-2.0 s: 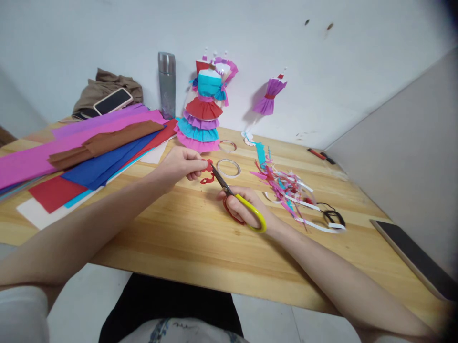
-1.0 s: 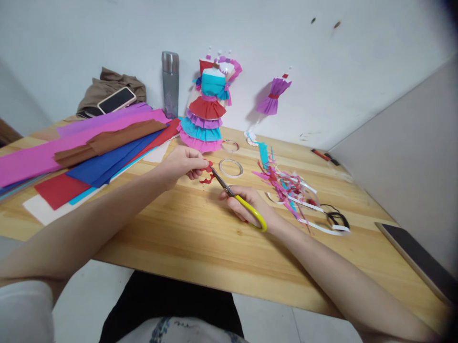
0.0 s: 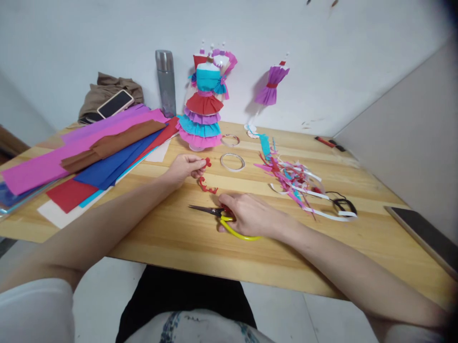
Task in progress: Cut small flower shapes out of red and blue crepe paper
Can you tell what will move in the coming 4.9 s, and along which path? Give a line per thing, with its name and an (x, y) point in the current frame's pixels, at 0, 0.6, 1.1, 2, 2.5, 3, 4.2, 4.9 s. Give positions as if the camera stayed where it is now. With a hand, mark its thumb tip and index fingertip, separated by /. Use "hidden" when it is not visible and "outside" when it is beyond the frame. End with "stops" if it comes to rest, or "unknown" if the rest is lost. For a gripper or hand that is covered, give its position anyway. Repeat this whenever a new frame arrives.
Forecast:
scissors with red and yellow handles: (223, 216) (210, 212) (204, 216) (208, 220) stops
small red paper flower: (208, 162) (208, 161) (206, 161) (207, 159) (238, 159) (241, 132) (232, 142) (221, 164)
left hand: (209, 161)/(204, 167) (213, 160)/(204, 165) (211, 158)/(203, 164) (211, 158)/(203, 165) (234, 157)/(233, 163) (244, 130)/(236, 140) (233, 141)/(226, 145) (222, 137)/(218, 157)
right hand: (218, 224)/(221, 213) (206, 221)/(208, 207) (213, 228)/(206, 213) unknown

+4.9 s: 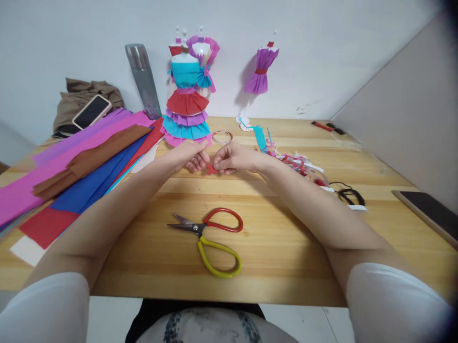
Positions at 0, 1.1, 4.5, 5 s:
small red paper flower: (213, 169) (208, 180) stops
left hand: (211, 139)/(208, 162) (213, 159)/(207, 174) unknown
right hand: (215, 170)/(217, 171) (247, 161)/(238, 164) (210, 177)/(210, 182) (208, 185)/(208, 184)

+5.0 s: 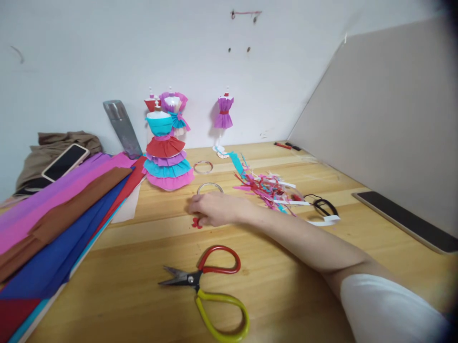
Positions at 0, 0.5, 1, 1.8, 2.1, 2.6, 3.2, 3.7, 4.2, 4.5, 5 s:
small red paper flower: (196, 223) (196, 223) (196, 223) (197, 231) (196, 233) (192, 232) (186, 202) (186, 201) (184, 200) (181, 200) (184, 198)
right hand: (198, 222)/(198, 220) (210, 200)/(208, 208) (217, 189)/(217, 195) (207, 226)/(202, 229) (207, 229)/(201, 230) (202, 224)/(199, 229) (192, 197)/(196, 192) (189, 189)/(196, 192) (187, 199)/(195, 195) (186, 197)/(196, 195) (187, 191)/(197, 195)

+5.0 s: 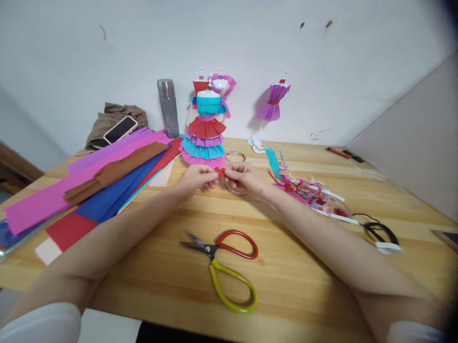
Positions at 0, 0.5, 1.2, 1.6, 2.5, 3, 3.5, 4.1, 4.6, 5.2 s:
small red paper flower: (220, 172) (221, 172) (219, 174) (219, 176) (219, 175) (220, 177) (219, 177) (209, 200) stops
left hand: (219, 175)/(216, 180) (221, 171)/(217, 181) (221, 172)/(217, 182) (220, 176)/(215, 184) (220, 170)/(217, 181) (218, 176)/(216, 183) (220, 175)/(216, 184) (205, 158)/(204, 177) (207, 158)/(206, 178) (211, 168)/(216, 177)
right hand: (219, 171)/(227, 178) (220, 172)/(227, 175) (218, 174)/(224, 176) (218, 174)/(227, 178) (218, 173)/(227, 178) (222, 167)/(227, 177) (218, 177)/(225, 182) (212, 202)/(213, 203) (223, 193)/(229, 193) (235, 179)/(238, 182)

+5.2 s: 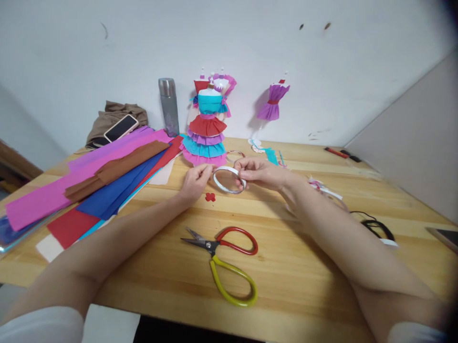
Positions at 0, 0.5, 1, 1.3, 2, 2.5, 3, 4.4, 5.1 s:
thin white tape roll: (229, 180) (224, 176) (221, 173) (222, 173) (237, 178) (241, 180) stops
light blue crepe paper strip: (271, 155) (271, 155) (271, 155) (271, 155) (271, 155) (275, 159) (297, 149) (251, 188) (253, 169)
left hand: (212, 166)/(217, 174) (219, 173)/(226, 169) (219, 174)/(225, 173) (218, 174)/(224, 177) (216, 173)/(216, 181) (217, 174)/(215, 183) (225, 171)/(227, 169) (241, 181)/(236, 186) (222, 171)/(222, 164)
right hand: (236, 176)/(238, 180) (223, 182)/(235, 183) (223, 176)/(233, 181) (225, 176)/(233, 182) (236, 168)/(238, 173) (273, 159)/(280, 165) (278, 132)/(277, 142) (244, 180)/(242, 180) (248, 166)/(252, 170)

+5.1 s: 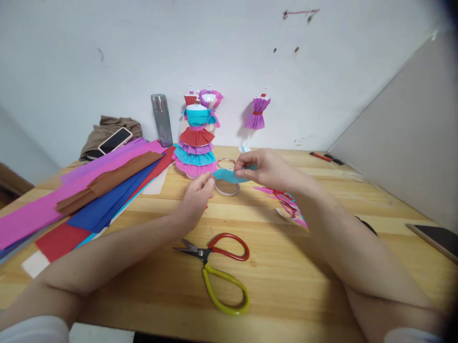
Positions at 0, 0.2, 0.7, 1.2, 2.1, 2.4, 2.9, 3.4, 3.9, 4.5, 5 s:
light blue crepe paper strip: (230, 176) (229, 178) (225, 184) (227, 190) (228, 175) (229, 178) (231, 177) (226, 177) (225, 172) (226, 178) (201, 153)
left hand: (212, 179)/(213, 173) (211, 179)/(215, 179) (226, 186)/(221, 171) (227, 193)/(224, 188) (223, 186)/(220, 179) (226, 188)/(225, 179) (230, 191)/(223, 195) (230, 188)/(222, 193) (226, 185)/(220, 191) (232, 190)/(224, 195) (221, 168)/(208, 176)
right hand: (235, 174)/(239, 177) (234, 175)/(236, 180) (227, 186)/(228, 191) (223, 182)/(222, 184) (223, 172)/(224, 166) (225, 171)/(224, 165) (224, 164)/(227, 163) (223, 175)/(229, 180) (221, 171)/(228, 175) (221, 172)/(228, 175) (218, 301)/(196, 263)

